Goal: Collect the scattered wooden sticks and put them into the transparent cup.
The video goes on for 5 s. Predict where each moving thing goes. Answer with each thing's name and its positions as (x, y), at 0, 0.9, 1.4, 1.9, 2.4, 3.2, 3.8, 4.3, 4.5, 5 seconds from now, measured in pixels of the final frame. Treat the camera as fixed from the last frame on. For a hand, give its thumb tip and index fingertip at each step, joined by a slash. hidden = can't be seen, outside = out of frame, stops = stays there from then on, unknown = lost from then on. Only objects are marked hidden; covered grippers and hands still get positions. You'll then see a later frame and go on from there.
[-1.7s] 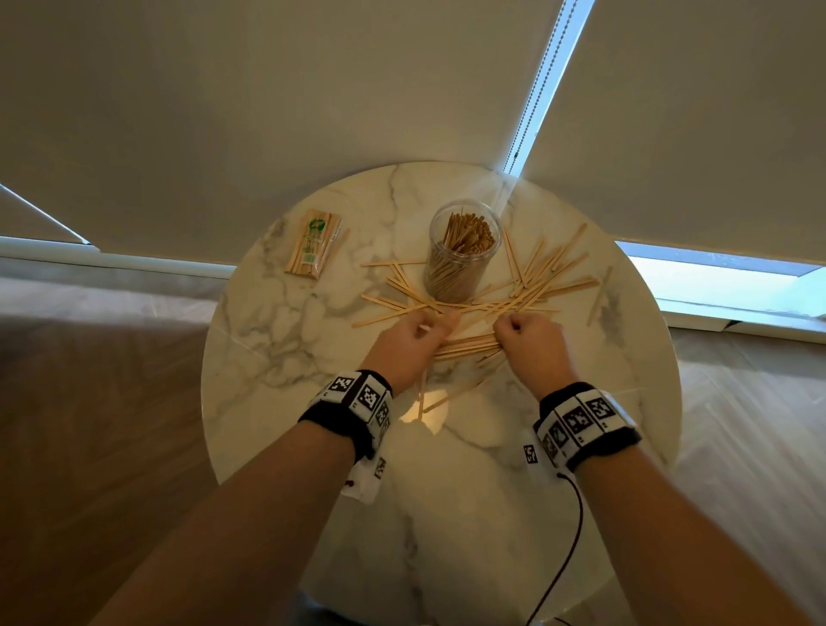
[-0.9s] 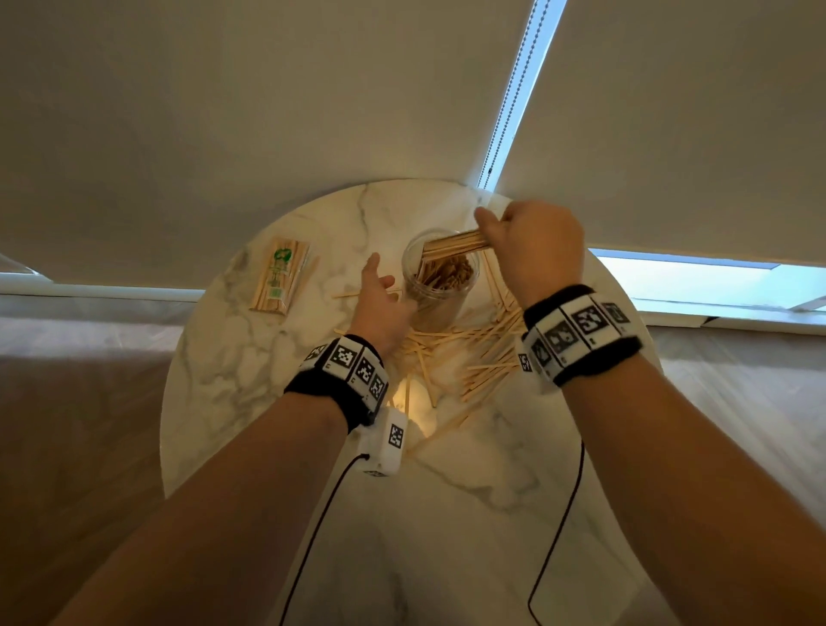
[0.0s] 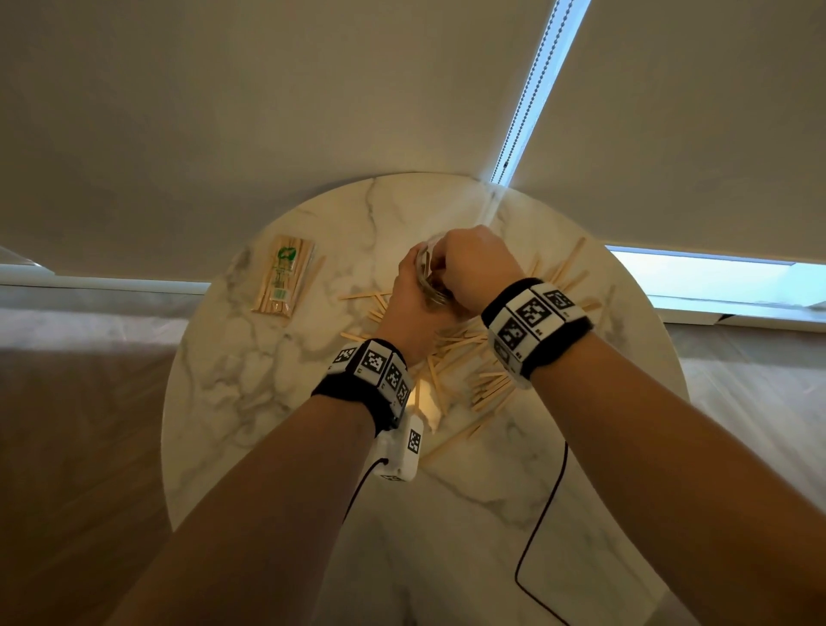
bunch of wooden sticks: (456, 355) (443, 355) (439, 394) (419, 408) (409, 397) (396, 402) (412, 402) (400, 400) (391, 393) (371, 373)
left hand: (473, 317)/(432, 248) (381, 313)/(377, 283) (404, 378)/(401, 355) (367, 396)/(347, 376) (407, 389)/(400, 390) (401, 392)/(401, 394) (429, 401)/(426, 409) (410, 383)/(416, 395) (392, 361)/(400, 372) (373, 318)/(384, 330)
right hand: (445, 258)/(438, 260) (520, 347)/(542, 385) (479, 367)/(485, 380) (451, 407)/(454, 414) (424, 416)/(425, 432) (408, 422)/(404, 419) (416, 359)/(421, 327) (418, 384)/(426, 362) (401, 447)/(410, 454) (395, 481)/(406, 494)

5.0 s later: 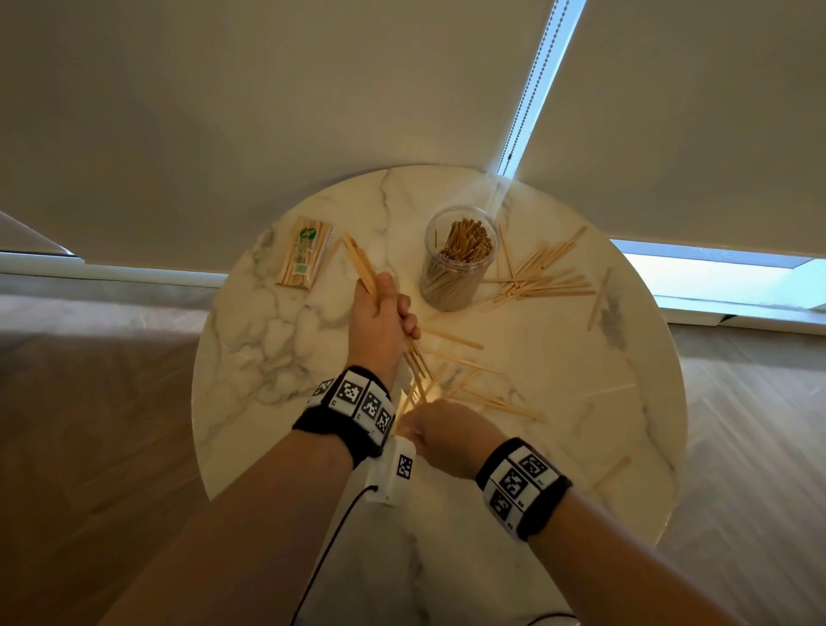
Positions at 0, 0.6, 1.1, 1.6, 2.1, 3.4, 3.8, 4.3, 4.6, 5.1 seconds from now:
bunch of wooden sticks: (387, 314) (402, 311) (398, 311) (430, 354) (460, 338) (447, 239) hidden hidden hidden hidden
left hand: (388, 274)/(397, 286) (413, 295)/(420, 298) (413, 302)/(414, 323) (449, 372)/(440, 375) (468, 314)/(447, 327) (489, 272)/(440, 213) (490, 272)/(440, 213) (484, 275)/(438, 214) (484, 274)/(434, 217) (442, 405)/(399, 378)
right hand: (404, 429)/(414, 442) (428, 394)/(414, 389) (423, 403)/(424, 408) (425, 316)/(445, 346) (480, 306)/(487, 338) (452, 200)/(467, 209) (450, 220)/(451, 221) (456, 228)/(450, 232) (451, 215)/(453, 221) (560, 416)/(566, 420)

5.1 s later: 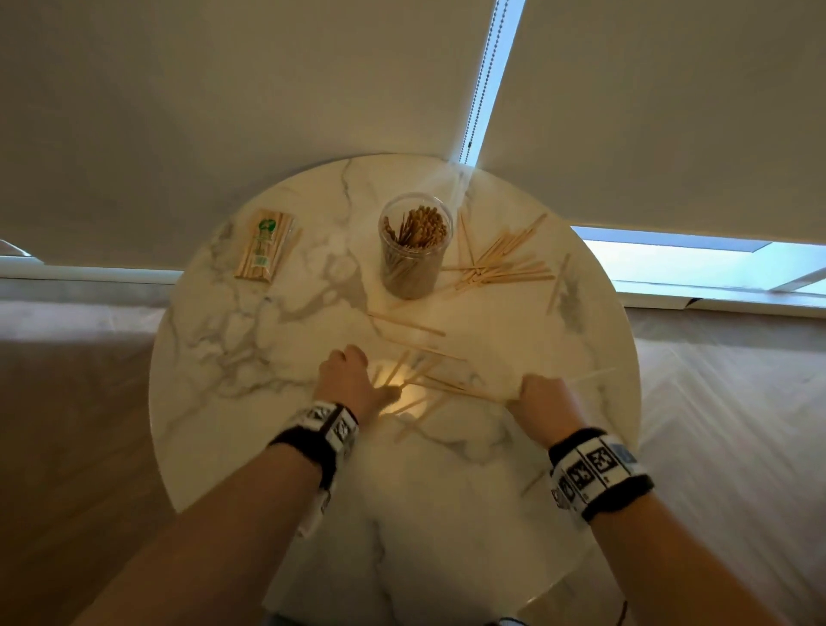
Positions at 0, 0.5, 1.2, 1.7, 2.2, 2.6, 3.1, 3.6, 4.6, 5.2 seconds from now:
small bunch of wooden sticks: (423, 379) (423, 376) (374, 349) (369, 353) (375, 347) (355, 342) (336, 319) (358, 329) (387, 354) (363, 320)
left hand: (403, 392)/(361, 367) (395, 402)/(389, 383) (337, 382)/(335, 371) (335, 384)/(323, 375) (354, 363)/(368, 375) (351, 339)/(365, 354) (351, 326)/(343, 335) (353, 351)/(346, 351) (403, 359)/(405, 376) (372, 321)/(379, 341)
right hand: (517, 398)/(524, 401) (502, 398)/(497, 388) (404, 364)/(410, 342) (419, 373)/(421, 362) (414, 366)/(409, 365) (361, 363)/(354, 365) (392, 357)/(393, 328) (415, 344)/(408, 334) (383, 317)/(376, 315) (399, 359)/(397, 348)

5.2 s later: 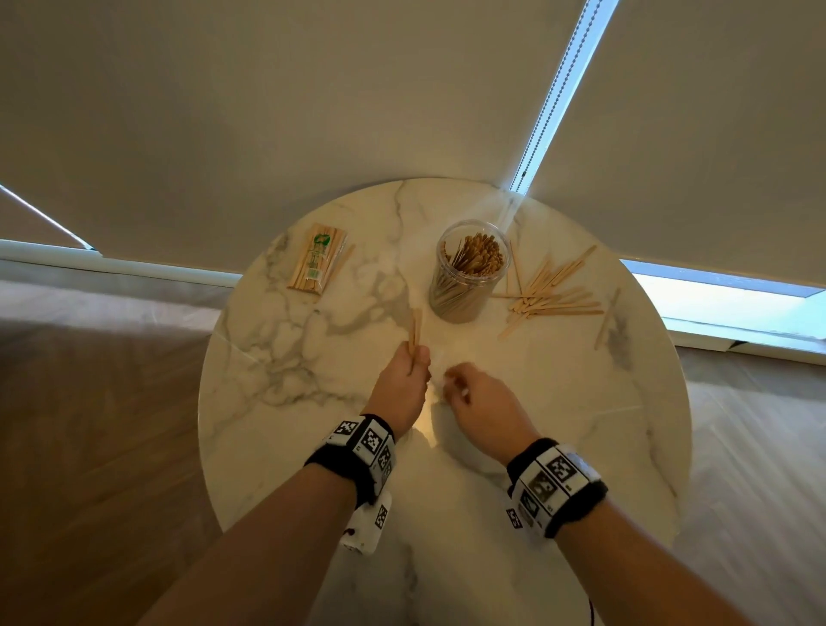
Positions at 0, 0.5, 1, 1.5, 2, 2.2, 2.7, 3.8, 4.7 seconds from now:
small bunch of wooden sticks: (414, 342) (408, 325) (448, 347) (490, 215) hidden hidden hidden hidden hidden
bunch of wooden sticks: (552, 292) (552, 292) (552, 292) (552, 292) (552, 292) (552, 292) (552, 292) (561, 281) (523, 312)
left hand: (424, 344)/(428, 364) (423, 323)/(430, 341) (440, 313)/(453, 371) (472, 299)/(425, 233) (482, 294)/(450, 229) (489, 287)/(451, 227) (484, 293)/(453, 228) (552, 288)/(531, 267) (517, 342)/(507, 314)
right hand: (447, 384)/(444, 373) (420, 414)/(430, 417) (450, 320)/(445, 328) (520, 183)/(511, 191) (461, 245)/(447, 240) (463, 244)/(445, 247) (461, 246)/(464, 254) (593, 291)/(596, 292) (522, 335)/(510, 329)

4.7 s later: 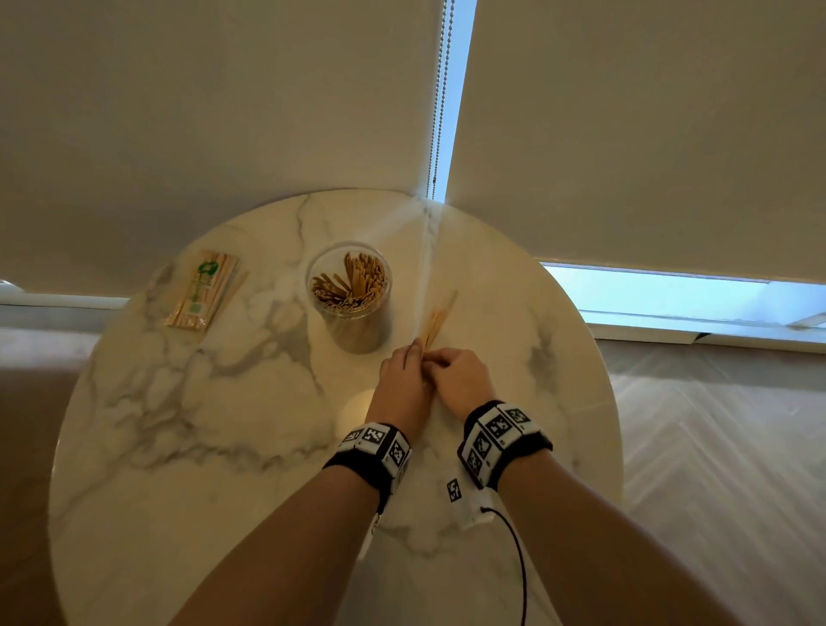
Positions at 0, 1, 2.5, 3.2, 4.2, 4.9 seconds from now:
bunch of wooden sticks: (432, 336) (368, 426) (363, 454) (341, 474) (285, 444) (177, 406)
left hand: (424, 371)/(415, 338) (373, 438)/(361, 403) (364, 450)/(365, 458) (359, 466)/(361, 451) (340, 405)/(335, 422) (273, 350)/(277, 392)
right hand: (428, 363)/(418, 356) (469, 394)/(464, 377) (392, 437)/(391, 433) (389, 458)/(395, 460) (375, 408)/(365, 371) (291, 451)/(294, 469)

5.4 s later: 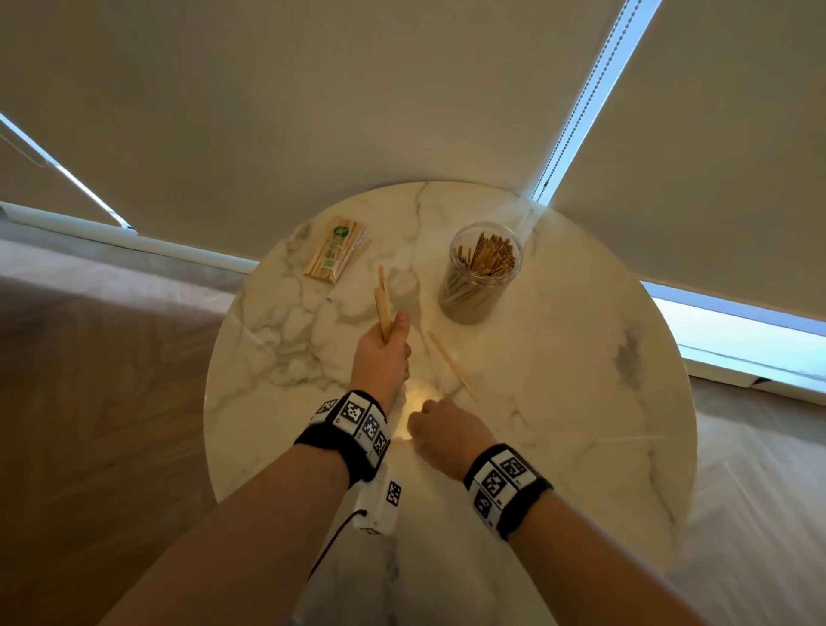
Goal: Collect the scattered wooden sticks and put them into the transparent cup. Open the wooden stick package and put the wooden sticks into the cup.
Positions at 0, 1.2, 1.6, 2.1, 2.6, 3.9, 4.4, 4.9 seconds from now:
bunch of wooden sticks: (385, 316) (413, 342) (440, 375) (455, 342) (473, 305) hidden hidden hidden
left hand: (404, 314)/(401, 339) (425, 348)/(444, 361) (450, 386)/(448, 396) (477, 394)/(463, 368) (426, 257)/(459, 273) (507, 291)/(463, 230) stops
right hand: (417, 433)/(416, 424) (429, 370)/(418, 367) (433, 321)/(432, 338) (442, 343)/(461, 366) (508, 269)/(513, 310) (477, 238)/(472, 243) (469, 240)/(462, 244) (479, 250)/(471, 253)

